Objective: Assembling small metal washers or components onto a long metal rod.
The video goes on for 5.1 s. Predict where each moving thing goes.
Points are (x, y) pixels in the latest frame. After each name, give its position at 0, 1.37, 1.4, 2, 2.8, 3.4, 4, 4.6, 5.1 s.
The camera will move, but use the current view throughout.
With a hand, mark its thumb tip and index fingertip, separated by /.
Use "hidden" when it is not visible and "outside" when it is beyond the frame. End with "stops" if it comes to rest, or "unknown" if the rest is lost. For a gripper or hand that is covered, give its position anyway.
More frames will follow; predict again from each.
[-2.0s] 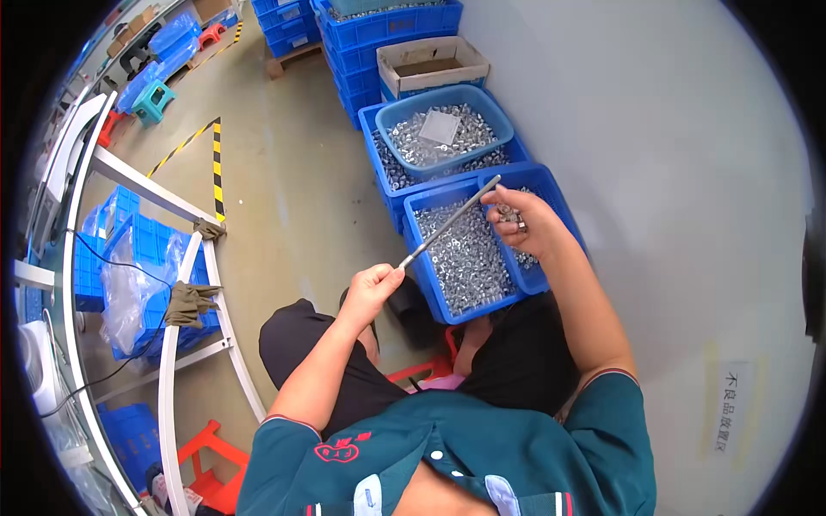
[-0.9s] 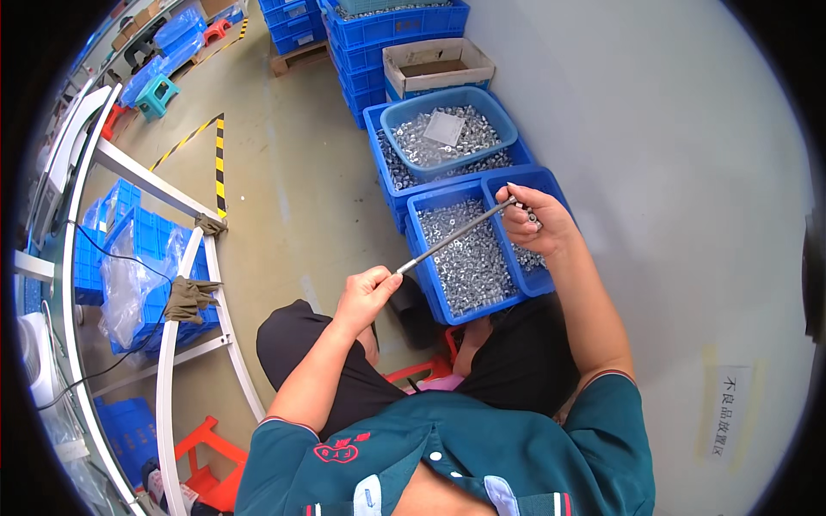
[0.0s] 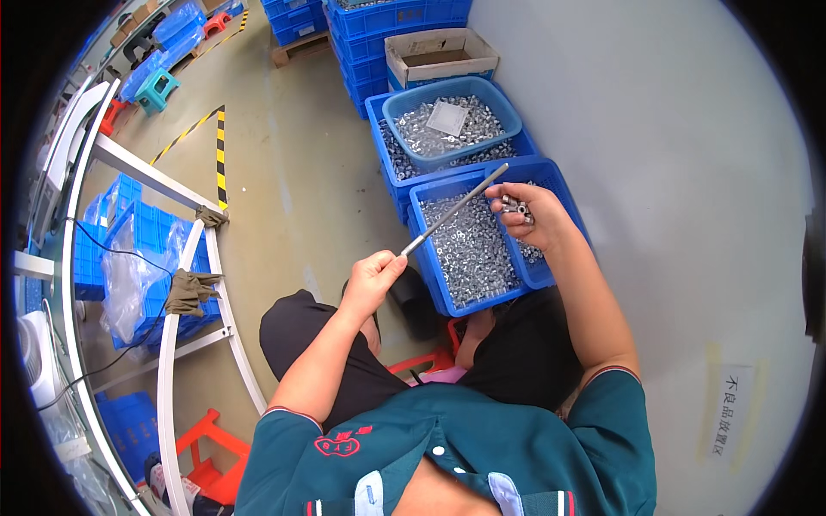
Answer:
handful of small metal washers: (516, 208) (528, 207) (528, 207) (513, 211) (531, 198) (529, 202) (533, 203) (528, 205) (523, 207)
right hand: (505, 182)/(498, 193) (510, 182)/(500, 185) (507, 186)/(498, 188) (504, 183)/(493, 196) (530, 163)/(520, 177) (520, 169)/(511, 186) (525, 167)/(510, 172) (517, 172)/(506, 173) (506, 172)/(504, 179)

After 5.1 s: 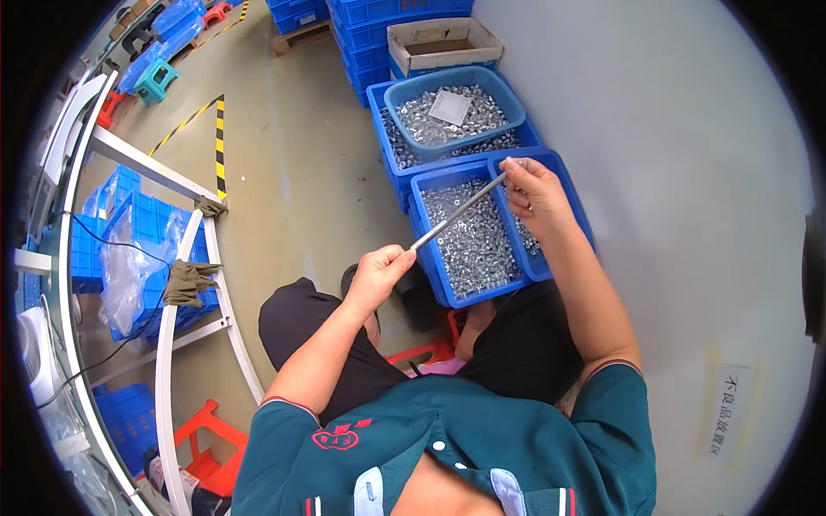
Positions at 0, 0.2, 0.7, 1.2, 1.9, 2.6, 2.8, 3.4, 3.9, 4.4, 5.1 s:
long metal rod: (458, 212) (467, 200) (446, 196) (454, 210) (455, 212) (454, 215) (457, 218) (458, 208) (457, 216) (456, 216) (455, 206)
handful of small metal washers: (525, 197) (523, 197) (518, 197) (525, 184) (524, 183) (526, 189) (533, 194) (533, 182) (528, 193) stops
left hand: (412, 254)/(403, 273) (416, 249)/(405, 270) (400, 247)/(390, 269) stops
right hand: (509, 161)/(507, 168) (470, 197)/(460, 200) (509, 171)/(498, 176) (526, 155)/(514, 169) (523, 153)/(511, 170) (516, 160)/(507, 173) (516, 167)/(507, 180) (531, 152)/(521, 166) (514, 164)/(509, 176) (489, 178)/(491, 186) (522, 162)/(514, 169)

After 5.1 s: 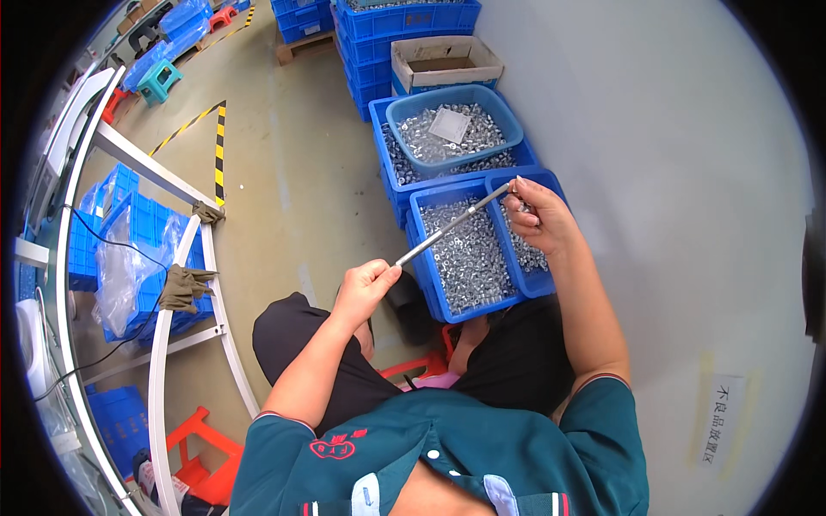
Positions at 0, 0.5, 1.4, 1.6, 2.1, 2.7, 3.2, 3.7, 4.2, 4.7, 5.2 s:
handful of small metal washers: (527, 209) (529, 209) (534, 208) (532, 209) (525, 210) (526, 208) (525, 210) (511, 216) (498, 221) (511, 201) (524, 206)
right hand: (520, 181)/(513, 188) (496, 204)/(498, 205) (525, 178)/(519, 170) (521, 180)/(514, 171) (514, 181)/(508, 171) (521, 176)/(509, 182) (512, 181)/(501, 183) (472, 211)/(475, 214) (488, 201)/(484, 211) (509, 181)/(501, 189) (516, 180)/(509, 185)

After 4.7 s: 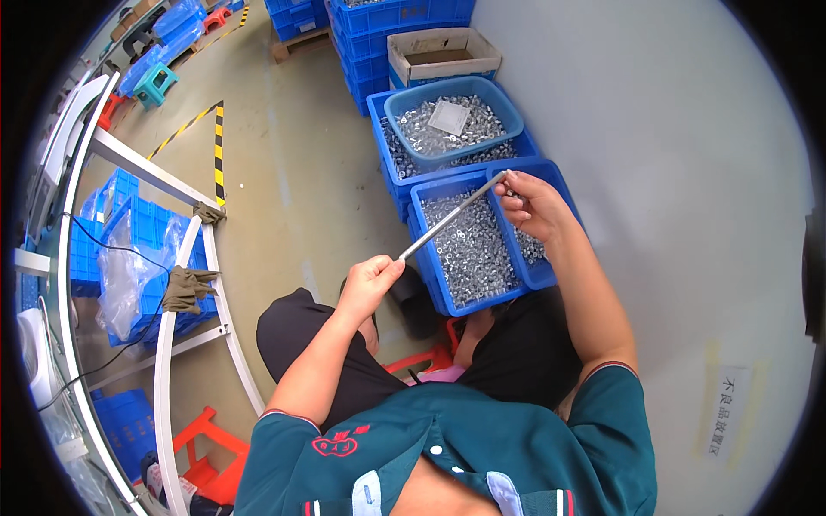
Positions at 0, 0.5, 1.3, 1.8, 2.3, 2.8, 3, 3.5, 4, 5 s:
right hand: (508, 172)/(501, 180) (515, 171)/(509, 176) (480, 185)/(484, 196) (514, 169)/(503, 177) (513, 163)/(504, 178) (475, 194)/(471, 202) (483, 209)/(474, 202) (518, 168)/(512, 171) (512, 167)/(507, 176) (523, 174)/(512, 160)

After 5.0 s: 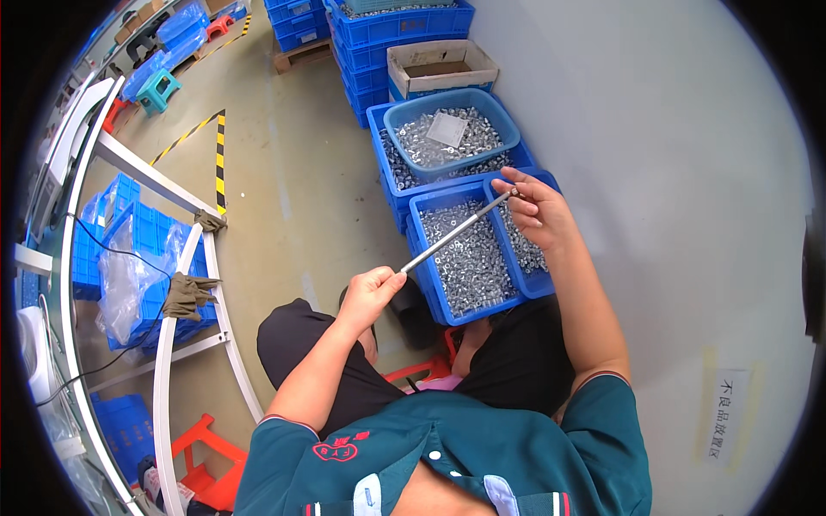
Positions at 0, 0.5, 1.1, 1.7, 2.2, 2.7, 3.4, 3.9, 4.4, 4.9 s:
right hand: (520, 185)/(509, 171) (514, 189)/(495, 178) (528, 172)/(511, 179) (516, 176)/(496, 180) (501, 190)/(482, 196) (513, 193)/(508, 178) (515, 188)/(509, 174) (512, 186)/(500, 169) (526, 171)/(515, 166) (512, 175)/(504, 164)

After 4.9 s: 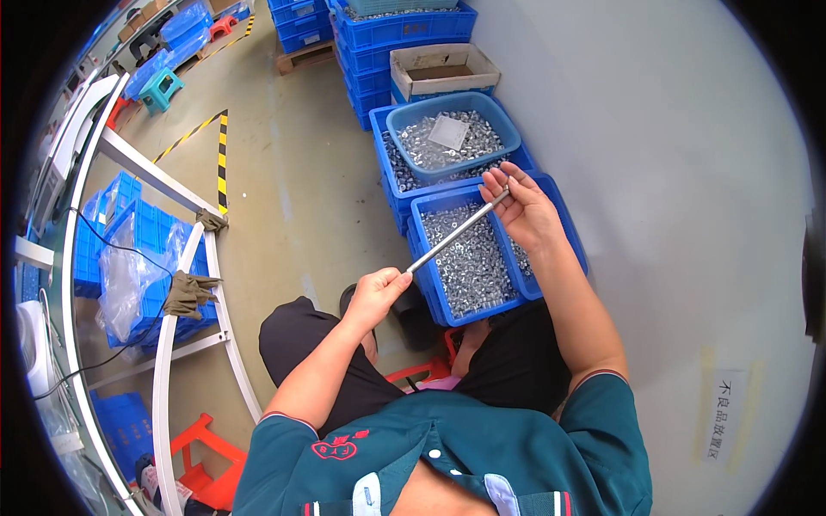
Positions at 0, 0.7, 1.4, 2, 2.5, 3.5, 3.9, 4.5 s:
long metal rod: (458, 231) (457, 227) (486, 217) (486, 256) (444, 215) (456, 220) (447, 217) (454, 217)
handful of small metal washers: hidden hidden hidden hidden hidden (478, 249) (476, 242) (512, 209)
left hand: (408, 275)/(397, 293) (407, 272)/(397, 290) (459, 260)/(455, 266) (442, 292)/(440, 301) (413, 259)/(413, 276) (422, 264)/(420, 283) stops
right hand: (513, 177)/(506, 166) (514, 181)/(503, 179) (470, 255)/(461, 242) (535, 217)/(526, 205) (456, 259)/(454, 241) (474, 227)/(470, 232) (476, 223)/(471, 226) (511, 179)/(504, 191)

